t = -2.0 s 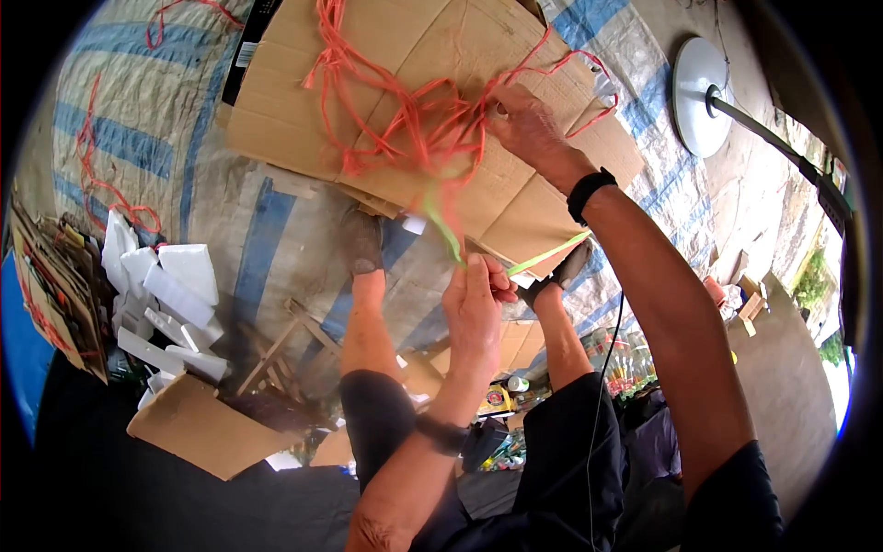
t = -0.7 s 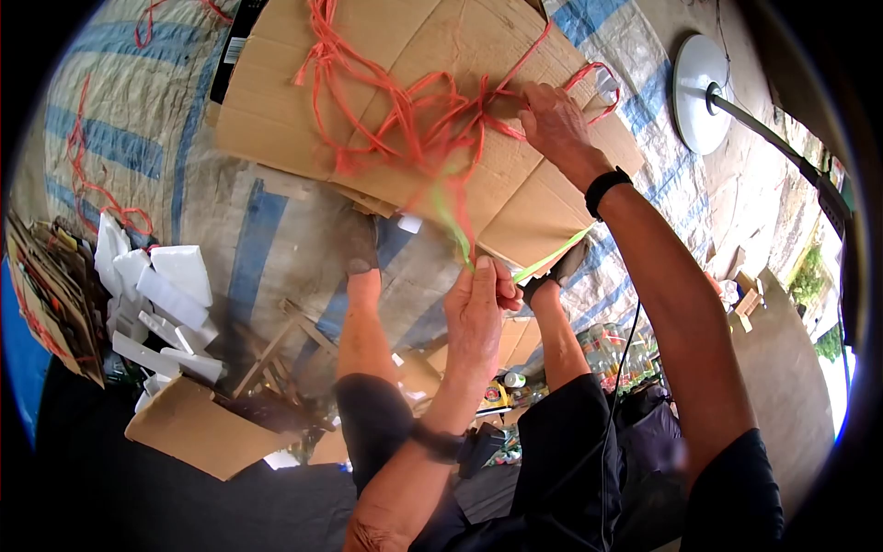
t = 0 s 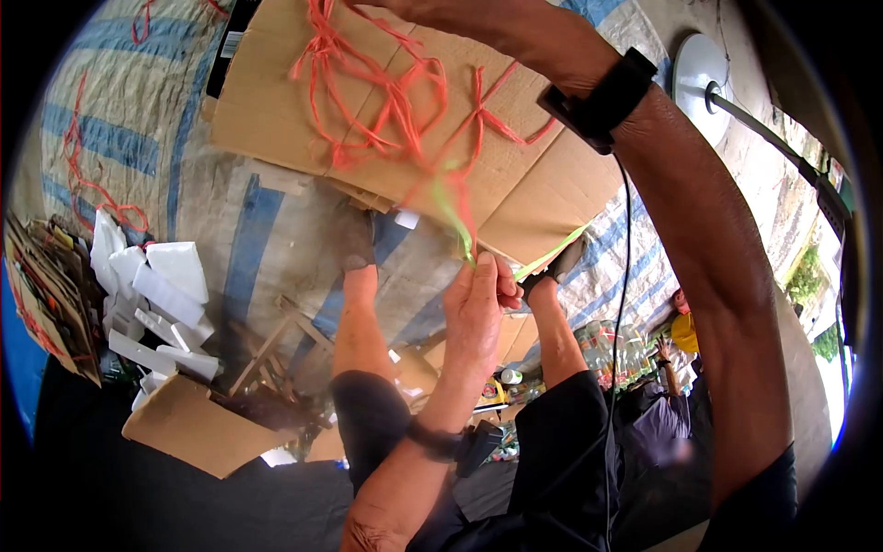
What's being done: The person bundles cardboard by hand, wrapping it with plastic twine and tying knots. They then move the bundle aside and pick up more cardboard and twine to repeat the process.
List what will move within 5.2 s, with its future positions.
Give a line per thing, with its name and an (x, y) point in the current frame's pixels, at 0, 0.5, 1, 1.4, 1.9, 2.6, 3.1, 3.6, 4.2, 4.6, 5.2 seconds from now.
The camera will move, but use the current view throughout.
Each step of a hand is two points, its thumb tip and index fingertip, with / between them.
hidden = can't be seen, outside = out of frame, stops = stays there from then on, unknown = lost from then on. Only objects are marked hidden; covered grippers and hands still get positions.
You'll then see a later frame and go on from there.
green and red plastic twine: (461, 232) (458, 232) (458, 230) (458, 229) (459, 227) (420, 211) (411, 219) (414, 218) (432, 218) (438, 216) (426, 181)
right hand: outside (528, 58)/(546, 51) (519, 55)/(520, 50) (439, 24)/(441, 27) (497, 99)/(489, 93) (483, 137)/(487, 139) (467, 135)/(471, 143) (469, 119)/(467, 116) (461, 123)/(464, 130) (460, 127)/(463, 130) (453, 116)/(454, 128)

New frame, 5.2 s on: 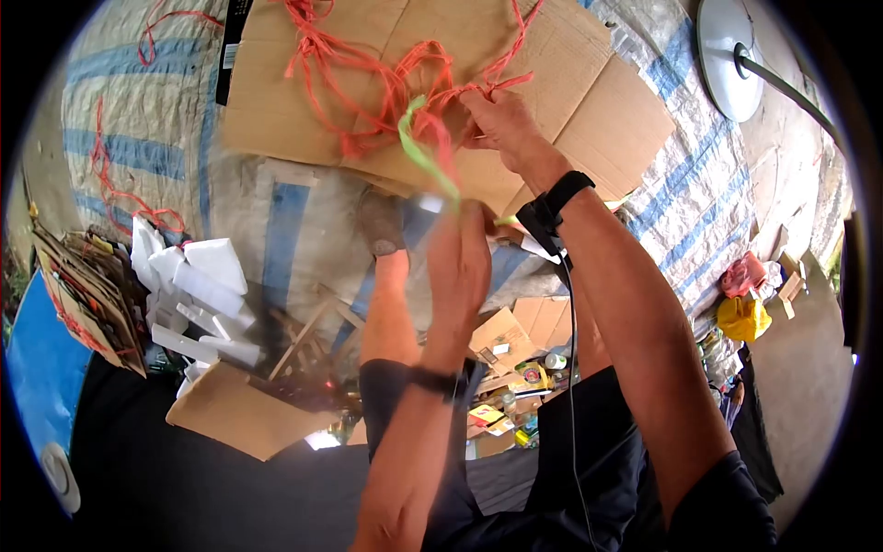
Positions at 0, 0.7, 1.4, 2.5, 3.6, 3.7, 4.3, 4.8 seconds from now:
green and red plastic twine: (429, 163) (435, 83) (436, 79) (476, 109) (616, 170) (620, 172) (622, 185) (628, 189)
tangled bunch of red plastic twine: (389, 80) (388, 94) (388, 94) (388, 94) (399, 99) stops
left hand: (470, 198)/(485, 214) (444, 106)/(456, 122) (461, 87)/(469, 118) (477, 101)/(477, 131) (479, 131)/(471, 122) stops
right hand: (461, 94)/(465, 106) (479, 105)/(473, 108) (485, 134)/(459, 121) (506, 148)/(511, 148) (633, 172)/(634, 180) (637, 176)/(637, 182) (641, 188)/(638, 192) (647, 193)/(647, 198)

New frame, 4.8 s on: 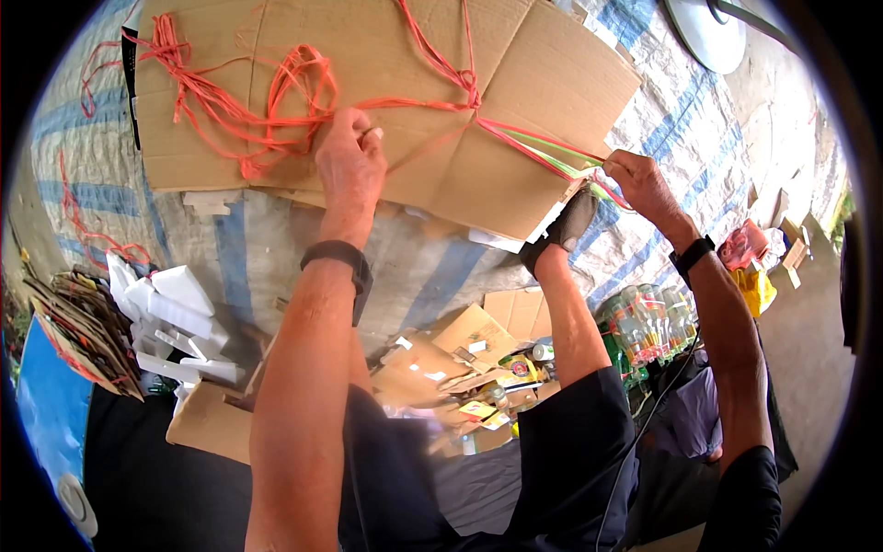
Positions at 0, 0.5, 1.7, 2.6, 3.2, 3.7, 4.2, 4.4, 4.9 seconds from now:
green and red plastic twine: (585, 160) (596, 163) (587, 123) (588, 127) (592, 127) (593, 154) (584, 129) (556, 140) (370, 79)
tangled bunch of red plastic twine: (272, 110) (275, 106) (285, 68) stops
left hand: (377, 126)/(366, 121) (374, 130)/(362, 134) (572, 126)/(550, 145) (588, 143)/(571, 155) (595, 143)/(584, 150) (575, 168)/(562, 171) (553, 176)/(561, 142) (517, 184)/(520, 159) (266, 181)/(265, 155)
right hand: (609, 163)/(611, 170) (616, 162)/(617, 168) (590, 146)/(580, 143) (583, 140)/(586, 143) (580, 143)/(578, 143) (563, 198)/(562, 177) (564, 146)/(536, 167) (509, 150)/(479, 162) (354, 158)/(363, 151)

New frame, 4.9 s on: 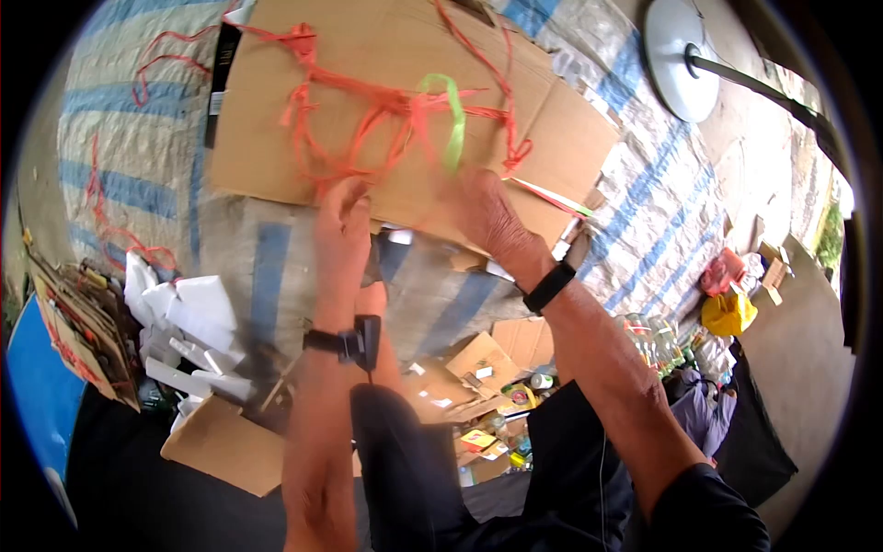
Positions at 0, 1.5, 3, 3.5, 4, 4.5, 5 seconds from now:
green and red plastic twine: (454, 135) (405, 97) (422, 113) (513, 140) (503, 119) (456, 118) (456, 118)
tangled bunch of red plastic twine: (370, 110) (370, 110) (338, 80) (398, 19) (390, 47) stops
left hand: (362, 197)/(359, 177) (260, 210)/(250, 185) (248, 35)/(246, 33) outside (220, 63)/(222, 61) (213, 39)/(230, 53) (206, 48)/(217, 53)
right hand: (437, 190)/(443, 187) (399, 136)/(424, 132) (416, 135)/(434, 145) (475, 147)/(460, 169) (463, 119)/(453, 142) (427, 134)/(429, 155) (431, 136)/(434, 154)

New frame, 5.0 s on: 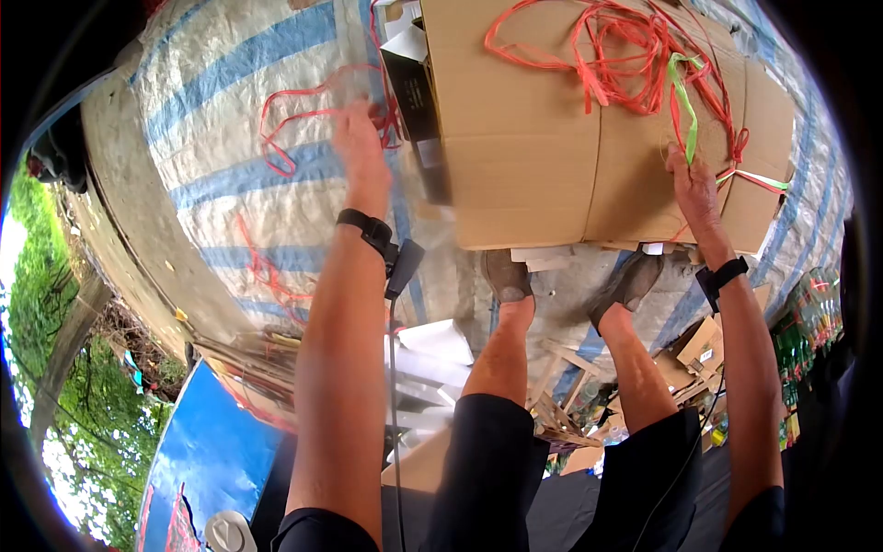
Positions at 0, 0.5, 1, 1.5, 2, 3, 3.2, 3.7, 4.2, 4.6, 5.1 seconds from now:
green and red plastic twine: (688, 121) (683, 120) (681, 119) (671, 115) (667, 116) (672, 117) (677, 121) stops
looped length of red plastic twine: (292, 119) (292, 119) (292, 119) (292, 119) (292, 119) (292, 119) (292, 119) (292, 119) (297, 102) (296, 109) (303, 108)
left hand: (363, 93)/(377, 95) (372, 93)/(373, 90) (382, 81)/(374, 68) (385, 27)/(387, 28) outside (352, 99)/(358, 112) (357, 88)/(354, 110) (369, 62)/(359, 87) (360, 78)/(358, 82) (345, 105)/(347, 104) (357, 110)/(356, 118)

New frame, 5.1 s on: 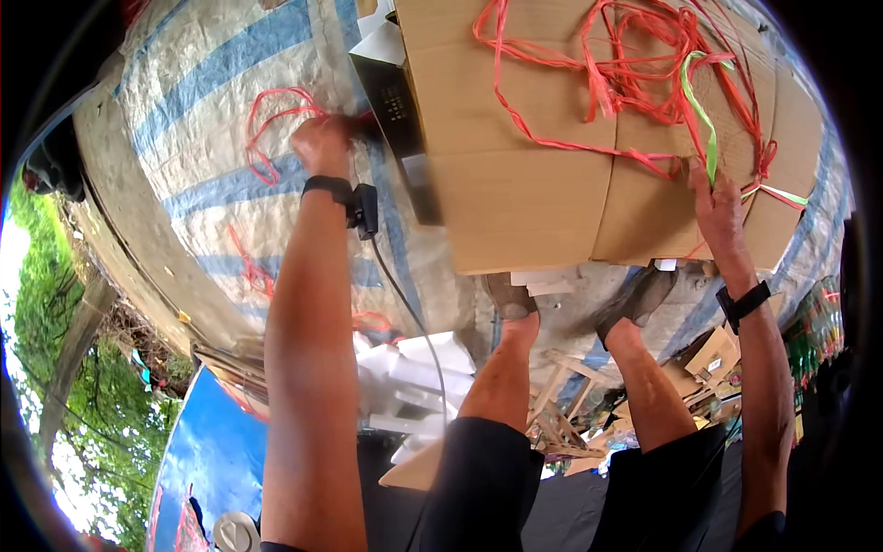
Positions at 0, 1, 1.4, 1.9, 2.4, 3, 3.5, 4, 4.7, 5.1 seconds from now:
green and red plastic twine: (706, 132) (696, 123) (740, 119) (773, 195) (758, 220) (746, 251) (705, 160) (639, 131) (618, 139) (623, 145)
looped length of red plastic twine: (281, 116) (137, 73) hidden hidden hidden (655, 252) hidden (815, 437) (784, 457) (776, 453)
left hand: (341, 115)/(341, 124) (275, 44)/(292, 61) (366, 23)/(394, 78) (689, 187)/(649, 177) (681, 191)/(669, 190) (584, 252)/(588, 240) (654, 185)/(669, 185) (675, 163)/(626, 185) (668, 174)/(635, 197) (671, 185)/(644, 197)
right hand: (694, 161)/(696, 177) (690, 154)/(692, 169) (726, 146)/(718, 169) (762, 201)/(742, 205) (745, 229)/(727, 210) (630, 274)/(635, 235) (703, 212)/(716, 162) (702, 226)/(686, 222) (654, 173)/(633, 166) (651, 219)/(659, 217)

